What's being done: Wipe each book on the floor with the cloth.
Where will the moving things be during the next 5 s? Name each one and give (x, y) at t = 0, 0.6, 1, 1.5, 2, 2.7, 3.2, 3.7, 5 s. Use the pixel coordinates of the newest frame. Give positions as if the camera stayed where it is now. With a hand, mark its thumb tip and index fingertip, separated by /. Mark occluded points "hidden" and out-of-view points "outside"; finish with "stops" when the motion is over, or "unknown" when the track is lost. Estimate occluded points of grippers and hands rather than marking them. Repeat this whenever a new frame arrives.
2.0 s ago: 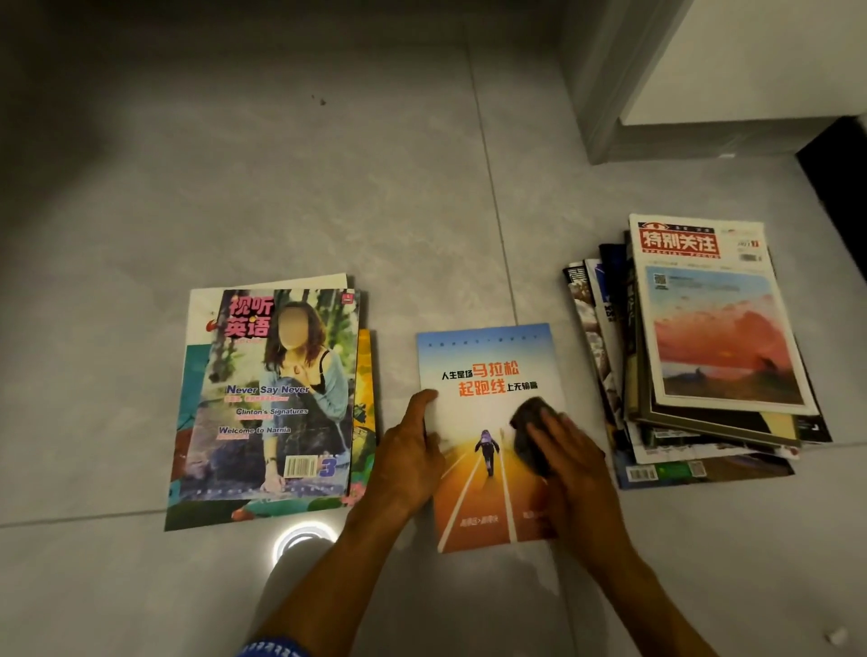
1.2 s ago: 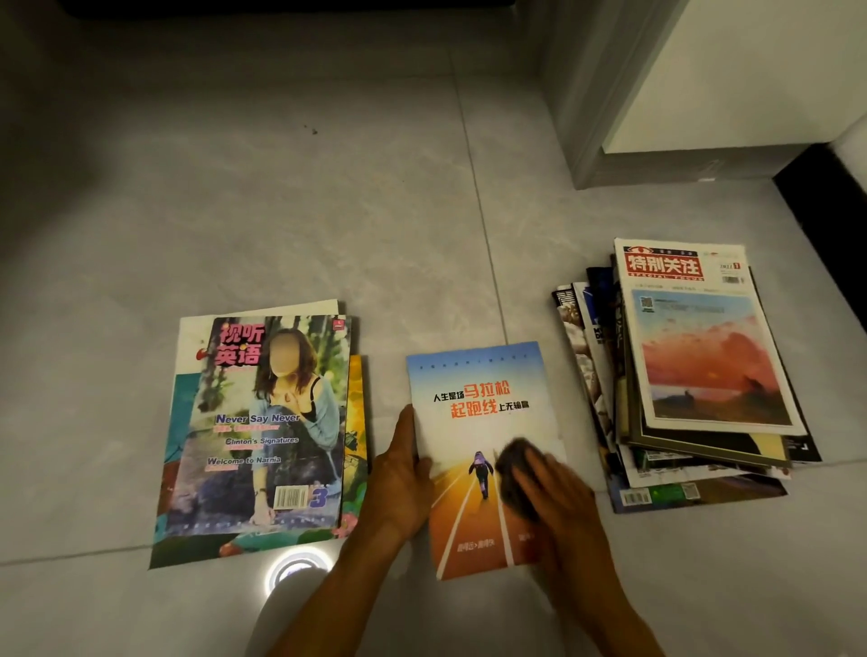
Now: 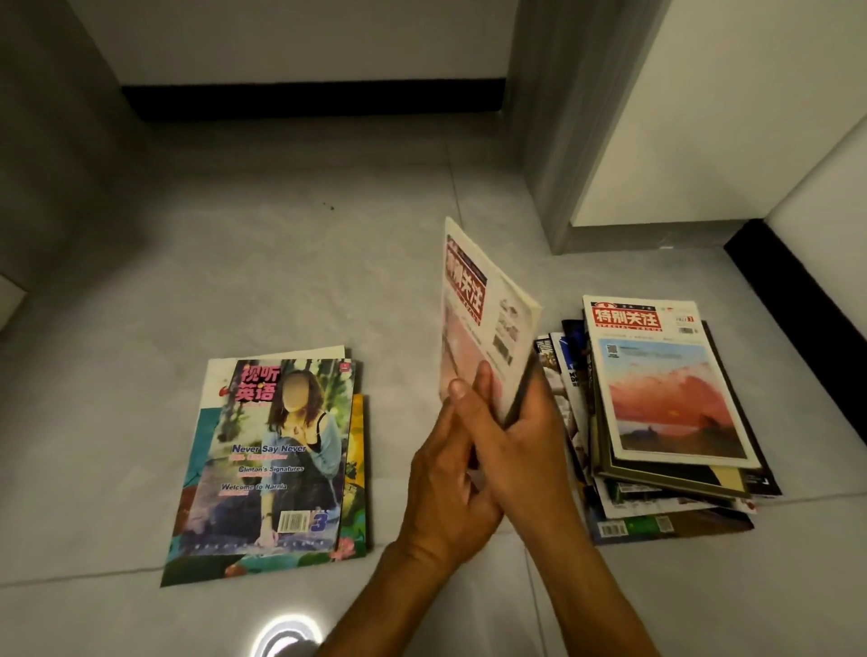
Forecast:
dark gray cloth: (522, 485) (589, 389) (539, 355) (615, 356) (548, 352) (505, 383) (586, 408) (617, 383) (627, 489)
magazine with pink field cover and runner on the back: (482, 339) (482, 448) (476, 407) (458, 380) (491, 411) (463, 434) (468, 428) (478, 409) (674, 371)
left hand: (516, 437)/(496, 381) (453, 410)/(451, 390) (463, 389)/(474, 387) (432, 375)/(418, 361) (477, 411)/(482, 396) (440, 399)/(449, 416) (435, 440)/(432, 427) (396, 428)/(408, 409) (393, 415)/(400, 389)
right hand: (465, 383)/(485, 341) (551, 395)/(562, 379) (537, 361)/(542, 323) (577, 357)/(598, 319) (511, 357)/(517, 334) (512, 392)/(500, 362) (577, 397)/(572, 388) (579, 372)/(576, 351) (664, 423)/(651, 444)

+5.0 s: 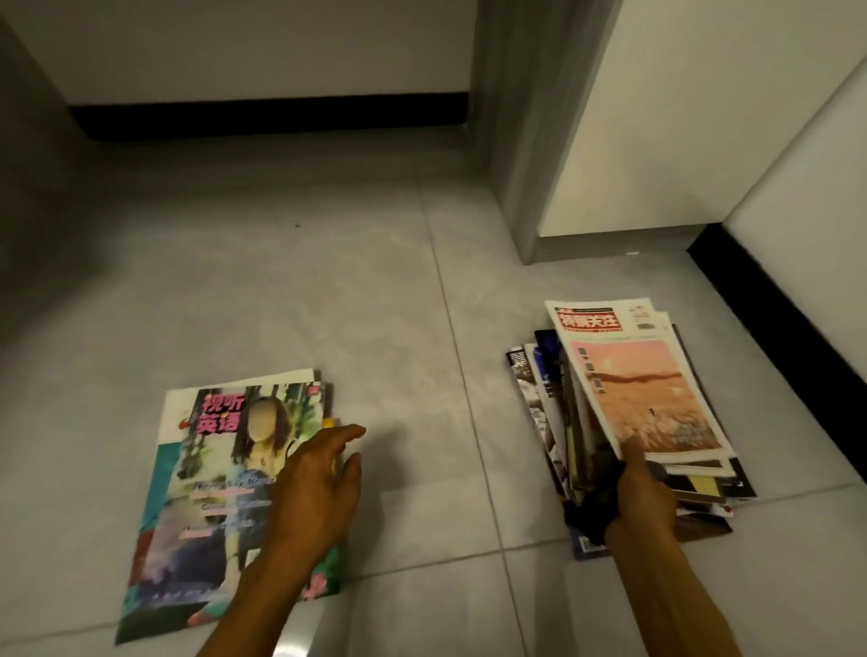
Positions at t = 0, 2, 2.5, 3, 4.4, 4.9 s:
dark gray cloth: (599, 507) (414, 507) (426, 430) (408, 411) (391, 462) (451, 536)
magazine with pink field cover and runner on the back: (637, 382) (620, 377) stops
English magazine with woman on the cover: (237, 490) (424, 479) (414, 474) (412, 470) (412, 466) (406, 464)
left hand: (356, 451)/(363, 423) (404, 538)/(356, 471) (396, 529)/(347, 472) (403, 544)/(367, 473) (381, 509)/(367, 458) (374, 509)/(365, 461)
right hand: (630, 437)/(620, 458) (410, 571)/(384, 501) (440, 446)/(431, 401) (386, 430)/(383, 382) (412, 482)/(377, 444) (455, 557)/(425, 502)

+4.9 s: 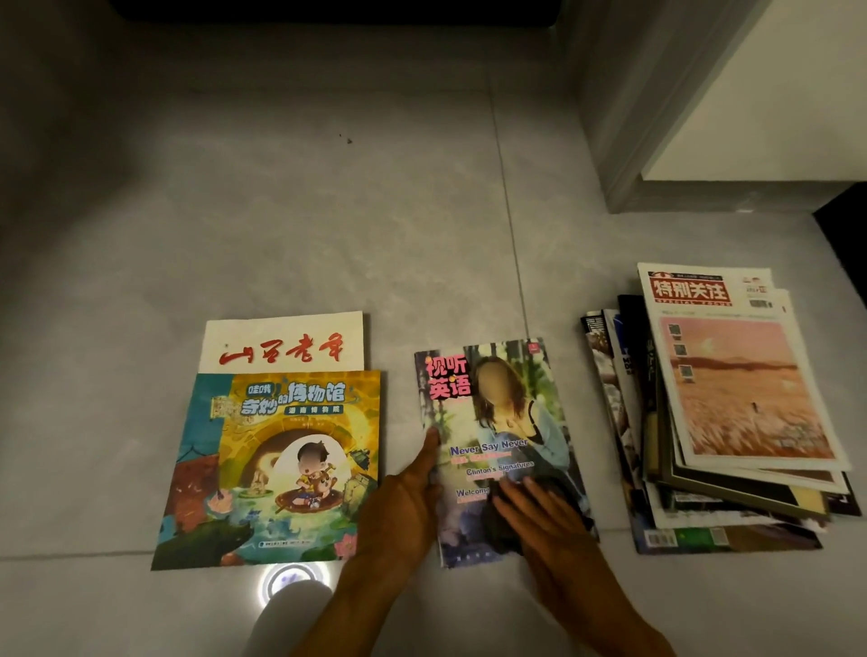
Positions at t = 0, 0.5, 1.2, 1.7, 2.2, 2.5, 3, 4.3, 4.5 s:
dark gray cloth: (515, 515) (549, 450) (550, 459) (585, 403) (708, 393) (674, 429) (625, 481) (428, 400) (530, 355)
English magazine with woman on the cover: (499, 450) (498, 455) (523, 441) (551, 477) (499, 457) (519, 389) (502, 456) stops
left hand: (436, 474)/(431, 423) (436, 478)/(426, 455) (494, 492)/(505, 478) (518, 460)/(543, 446) (402, 430)/(416, 422) (569, 524)/(603, 452) (455, 500)/(461, 481) (464, 503)/(432, 425) (464, 501)/(431, 422)
right hand: (515, 535)/(492, 476) (535, 463)/(531, 419) (554, 474)/(550, 425) (595, 415)/(570, 376) (704, 409)/(692, 385) (573, 410)/(544, 388) (614, 456)/(611, 444) (437, 429)/(426, 375) (509, 387)/(526, 330)

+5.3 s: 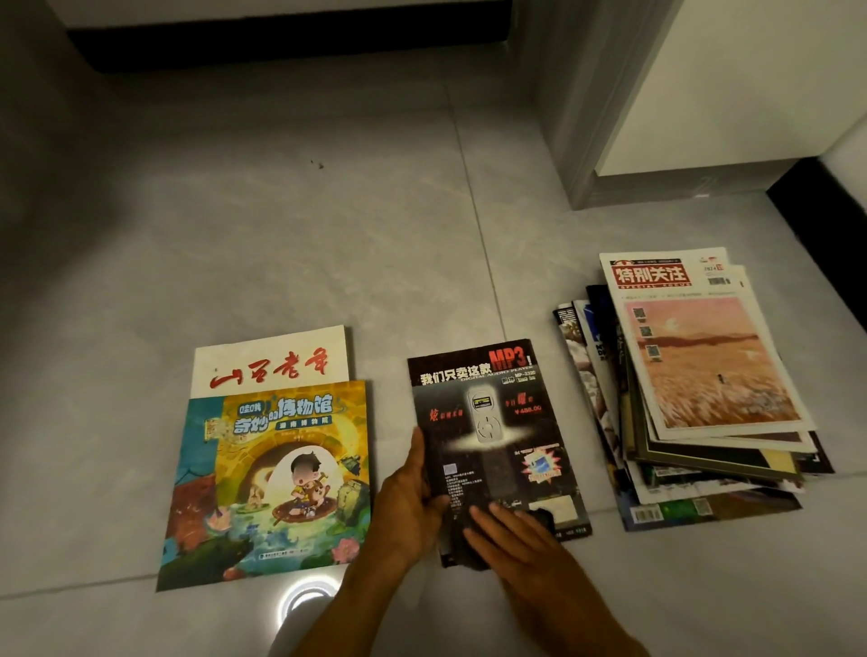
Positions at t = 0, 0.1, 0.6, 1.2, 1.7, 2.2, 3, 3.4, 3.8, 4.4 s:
dark gray cloth: (490, 539) (539, 507) (525, 463) (606, 462) (440, 409) (645, 343) (591, 346) (657, 375) (536, 353) (640, 465)
English magazine with woman on the cover: (493, 448) (490, 447) (490, 450) (476, 476) (429, 414) (471, 378) (484, 406) (488, 373) (477, 387) (513, 361)
left hand: (446, 498)/(416, 420) (448, 499)/(419, 421) (458, 485)/(467, 428) (407, 464)/(414, 413) (470, 382)/(489, 377) (418, 402)/(430, 393) (441, 379)/(455, 357) (402, 409)/(408, 389) (460, 380)/(470, 346) (444, 366)/(427, 314)
right hand: (491, 546)/(469, 513) (513, 520)/(507, 476) (504, 433)/(518, 385) (556, 501)/(531, 433) (483, 415)/(446, 357) (622, 345)/(644, 290) (586, 357)/(576, 308) (635, 351)/(629, 320) (525, 372)/(501, 319) (623, 428)/(613, 421)

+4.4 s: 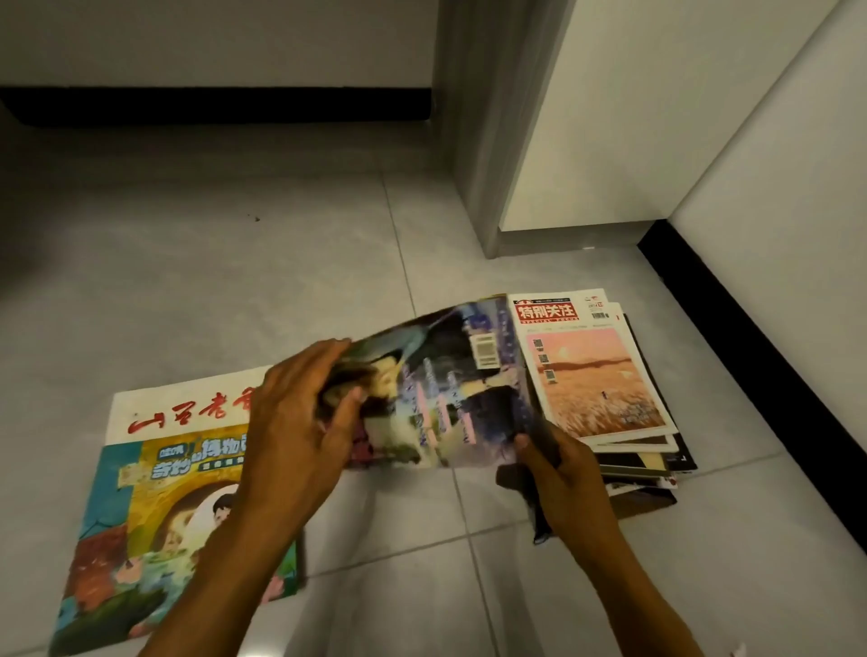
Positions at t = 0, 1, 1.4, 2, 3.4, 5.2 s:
dark gray cloth: (531, 467) (524, 477) (452, 520) (417, 511) (409, 423) (391, 558)
English magazine with woman on the cover: (431, 389) (605, 377) stops
yellow and teal children's picture book: hidden (205, 525) (238, 494) (417, 482) (427, 479) (432, 481)
left hand: (359, 389)/(345, 346) (203, 533)/(99, 551) (144, 487)/(134, 495) (365, 527)/(340, 475) (380, 544)/(318, 459) (355, 493)/(357, 455)
right hand: (517, 437)/(509, 432) (526, 445)/(523, 445) (445, 510)/(456, 481) (387, 552)/(392, 505) (404, 464)/(383, 415) (359, 577)/(338, 551)

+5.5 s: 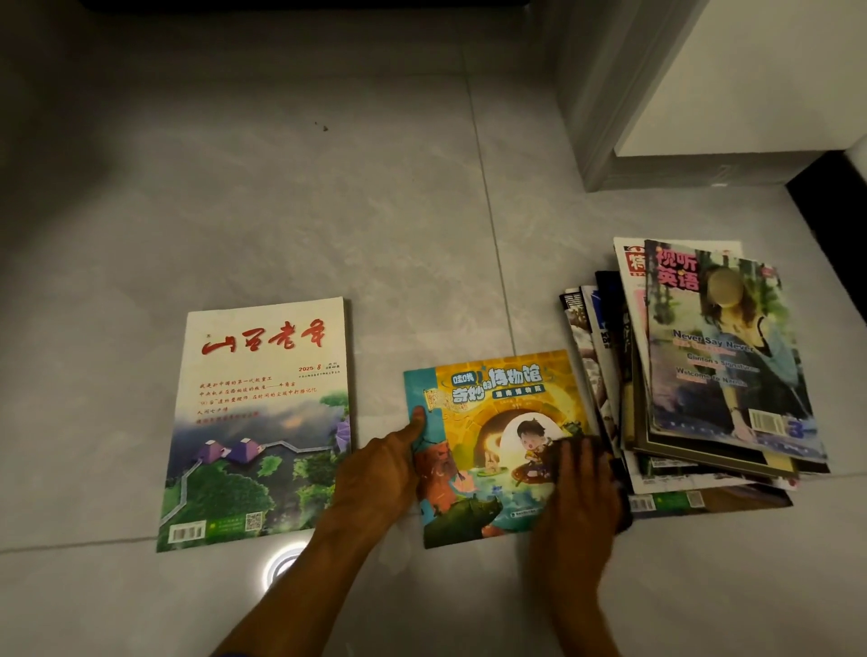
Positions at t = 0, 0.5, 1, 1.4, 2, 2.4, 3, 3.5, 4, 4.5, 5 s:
dark gray cloth: (585, 474) (523, 432) (448, 384) (552, 407) (531, 471) (537, 433) (520, 357) (630, 374) (552, 335) (534, 363) (662, 364)
yellow and teal children's picture book: (507, 447) (509, 442) (507, 446) (505, 446) (506, 445) (517, 456) (521, 436) (500, 423) (520, 418) (496, 445) (490, 414)
left hand: (438, 432)/(437, 415) (448, 496)/(409, 396) (445, 491)/(425, 399) (442, 498)/(426, 396) (472, 443)/(429, 402) (472, 427)/(478, 422) (472, 410)/(483, 413) (440, 427)/(435, 411) (511, 388)/(514, 375) (473, 399)/(478, 390) (433, 391)/(427, 377)
right hand: (534, 496)/(544, 448) (483, 461)/(496, 405) (442, 420)/(425, 371) (538, 462)/(546, 402) (499, 519)/(501, 456) (525, 433)/(531, 385) (526, 379)/(502, 325) (619, 373)/(615, 330) (556, 349)/(525, 304) (543, 383)/(515, 328) (642, 357)/(658, 298)

